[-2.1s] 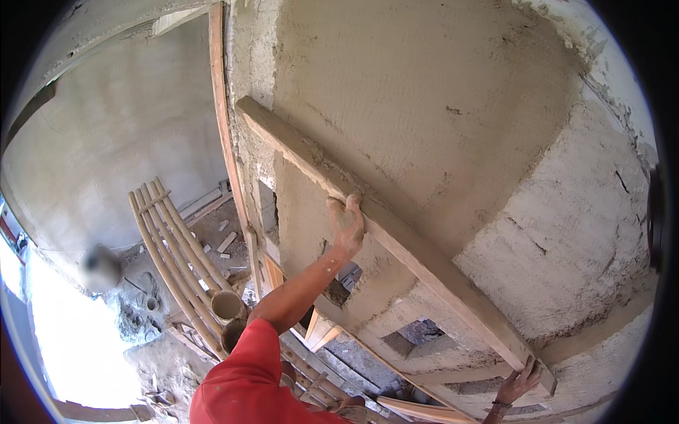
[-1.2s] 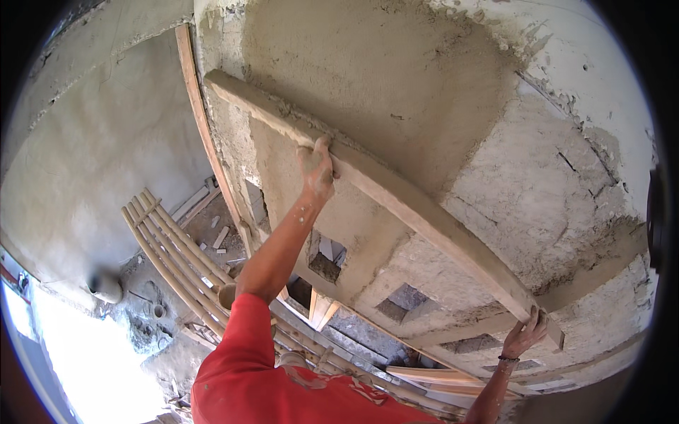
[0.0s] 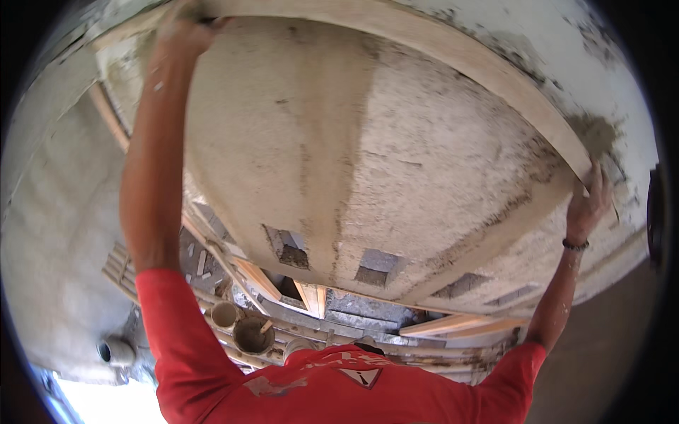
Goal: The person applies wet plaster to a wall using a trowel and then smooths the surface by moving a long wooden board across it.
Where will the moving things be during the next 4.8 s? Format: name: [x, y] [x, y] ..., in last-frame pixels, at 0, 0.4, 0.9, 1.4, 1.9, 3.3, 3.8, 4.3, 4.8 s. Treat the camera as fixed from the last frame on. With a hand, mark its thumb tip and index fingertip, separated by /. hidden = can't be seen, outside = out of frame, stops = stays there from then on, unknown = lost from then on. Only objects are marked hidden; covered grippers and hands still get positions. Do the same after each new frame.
long wooden board: [408, 30] [416, 247] [391, 304] [360, 322] [345, 317] [118, 358] [183, 364] [192, 369] [199, 379]
trowel with wooden handle: [264, 329] [264, 329] [264, 329] [264, 329] [264, 329] [264, 329] [264, 329] [257, 334] [259, 345]
left hand: outside [205, 199]/[219, 188] [270, 284]/[276, 276] [274, 311]/[282, 306] [275, 325]/[285, 319] [176, 332]/[160, 333] [175, 370]/[163, 367] [176, 379]/[158, 381] [175, 400]/[159, 388]
right hand: [582, 176]/[594, 156] [530, 285]/[544, 274] [517, 327]/[522, 315] [531, 323]/[525, 303] [546, 272]/[520, 221] [202, 306]/[210, 311] [317, 339]/[310, 337] [273, 327]/[271, 324] [253, 344]/[251, 339]

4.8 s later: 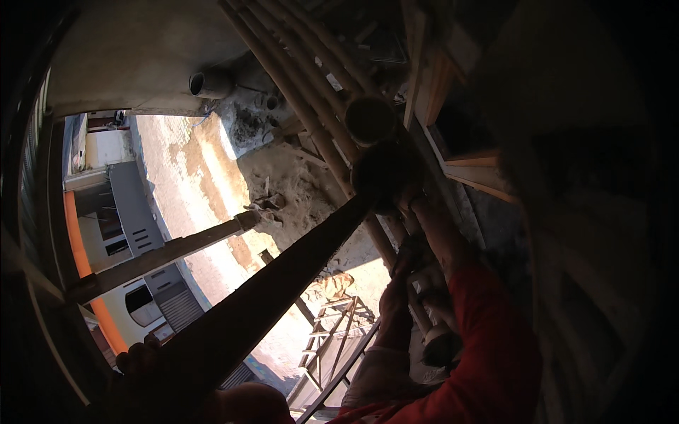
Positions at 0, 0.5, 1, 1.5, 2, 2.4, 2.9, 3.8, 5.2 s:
long wooden board: [239, 318] [225, 327] [167, 385] outside outside hidden hidden hidden hidden
trowel with wooden handle: [398, 193] hidden hidden hidden [398, 177] [365, 334] [408, 214] [412, 202] [423, 205]
left hand: outside/[117, 363] [119, 395]/[107, 360] outside/[124, 370] outside/[107, 393] outside/[89, 408] unknown
right hand: [393, 184]/[395, 174] [399, 202]/[404, 190] [418, 243]/[418, 218] [426, 310]/[410, 293] [414, 208]/[413, 193] [477, 364]/[459, 360] [429, 225]/[428, 215] [419, 226]/[420, 203] [436, 227]/[430, 204]

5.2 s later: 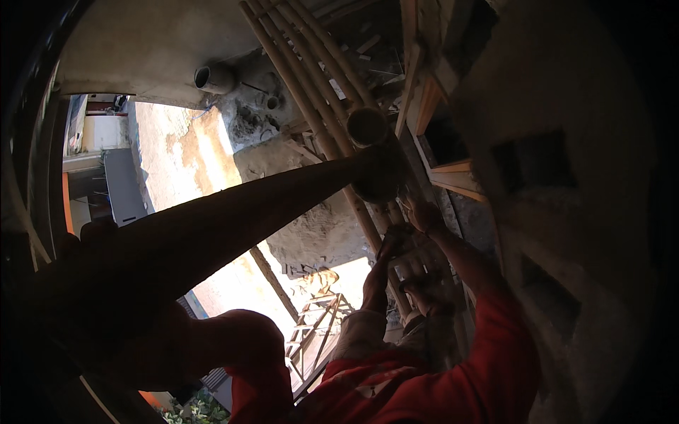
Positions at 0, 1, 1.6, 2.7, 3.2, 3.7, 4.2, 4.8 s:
long wooden board: [175, 252] [37, 145] outside outside outside outside [416, 23] [416, 23]
trowel with wooden handle: [401, 191] [452, 256] [477, 289] [473, 317] [464, 330] [470, 336] [470, 308] [463, 225]
left hand: [107, 234]/[70, 245] [78, 128]/[33, 114] outside outside outside outside [364, 144]/[363, 155] [359, 172]/[348, 163]
right hand: [411, 208]/[406, 191] [447, 270]/[451, 254] [484, 310]/[470, 300] [471, 310]/[477, 305] [445, 347]/[453, 342] [450, 352]/[460, 345] [460, 323]/[467, 316] [468, 249]/[472, 239]

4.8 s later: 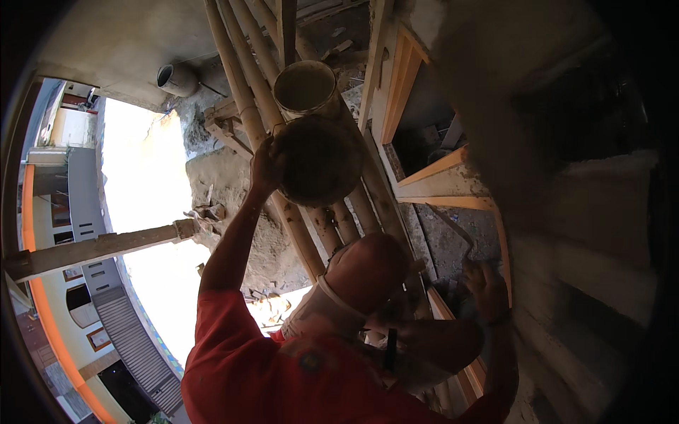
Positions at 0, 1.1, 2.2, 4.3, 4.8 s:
dark mortar bucket: [315, 160] [324, 142] [317, 161] stops
white water bucket: [307, 92] [307, 92] [308, 90] [321, 104] [336, 87]
trowel with wooden handle: [463, 242] [428, 190] [340, 176] stops
left hand: [284, 152]/[269, 138] [289, 100]/[286, 98] [282, 142]/[259, 135] [290, 175]/[283, 166] [292, 175]/[286, 166]
right hand: [471, 282]/[477, 265] [446, 227]/[447, 204] [328, 87]/[340, 94] [362, 119]/[373, 93] [374, 106]/[378, 85]

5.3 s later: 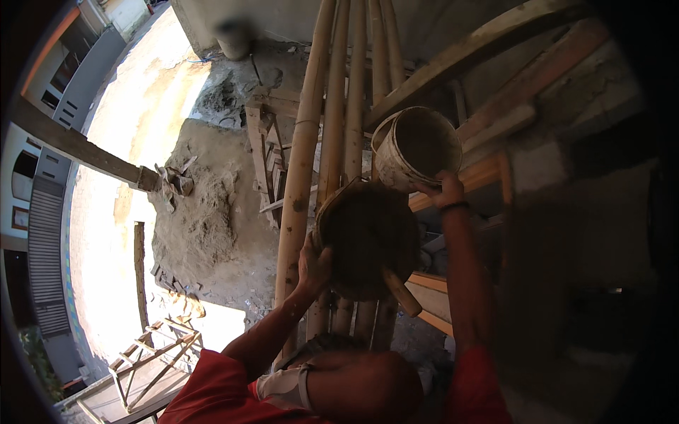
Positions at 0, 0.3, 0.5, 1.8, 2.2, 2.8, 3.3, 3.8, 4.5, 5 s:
dark mortar bucket: [367, 240] [372, 241] [373, 240] [369, 247] [370, 247] [342, 243] [244, 251] [252, 260] stops
white water bucket: [418, 149] [408, 151] [409, 150] [404, 154] stops
trowel with wooden handle: [390, 278] [390, 278] [390, 278] [386, 271] [384, 280] [452, 318] [319, 328] [331, 317] [385, 315] [391, 313]
left hand: [328, 247]/[319, 233] [331, 248]/[324, 233] [333, 247]/[329, 232] [336, 273]/[340, 264] [340, 281]/[342, 260] [284, 270]/[301, 258] [220, 294]/[220, 286] [225, 301]/[222, 296] [235, 301]/[230, 295] [234, 304]/[230, 296]
right hand: [429, 184]/[433, 178] [420, 173]/[419, 171] [424, 169]/[423, 168] [398, 283]/[401, 281] [397, 295]/[393, 288] [450, 344]/[459, 320] [332, 369]/[329, 357] [292, 400]/[284, 389] [389, 327]/[393, 316] [384, 345]/[387, 330]

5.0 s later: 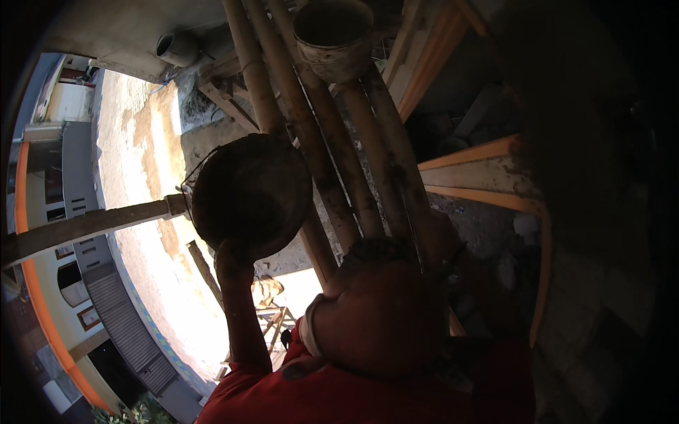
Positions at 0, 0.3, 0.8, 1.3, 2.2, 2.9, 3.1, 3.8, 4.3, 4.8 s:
dark mortar bucket: [251, 197] [251, 197] [251, 199] [252, 198] [253, 196] [314, 175] [354, 162] [367, 164] stops
trowel with wooden handle: [406, 193] [408, 191] [415, 192] [336, 230] [406, 183] [418, 153] [407, 145] [393, 170] [377, 151] [372, 158]
left hand: [249, 248]/[242, 242] [248, 247]/[241, 240] [241, 250]/[236, 244] [251, 249]/[243, 241] [247, 246]/[240, 237] [280, 222]/[285, 214] [311, 198]/[321, 194] [337, 195]/[339, 196] [331, 205]/[334, 196] [339, 209]/[341, 201]
right hand: [414, 231]/[411, 214] [416, 227]/[411, 208] [425, 223]/[428, 197] [362, 236]/[361, 242] [411, 219]/[412, 203] [442, 190]/[437, 158] [422, 146]/[421, 143] [419, 196]/[416, 189] [398, 163]/[404, 162] [390, 183]/[396, 183]

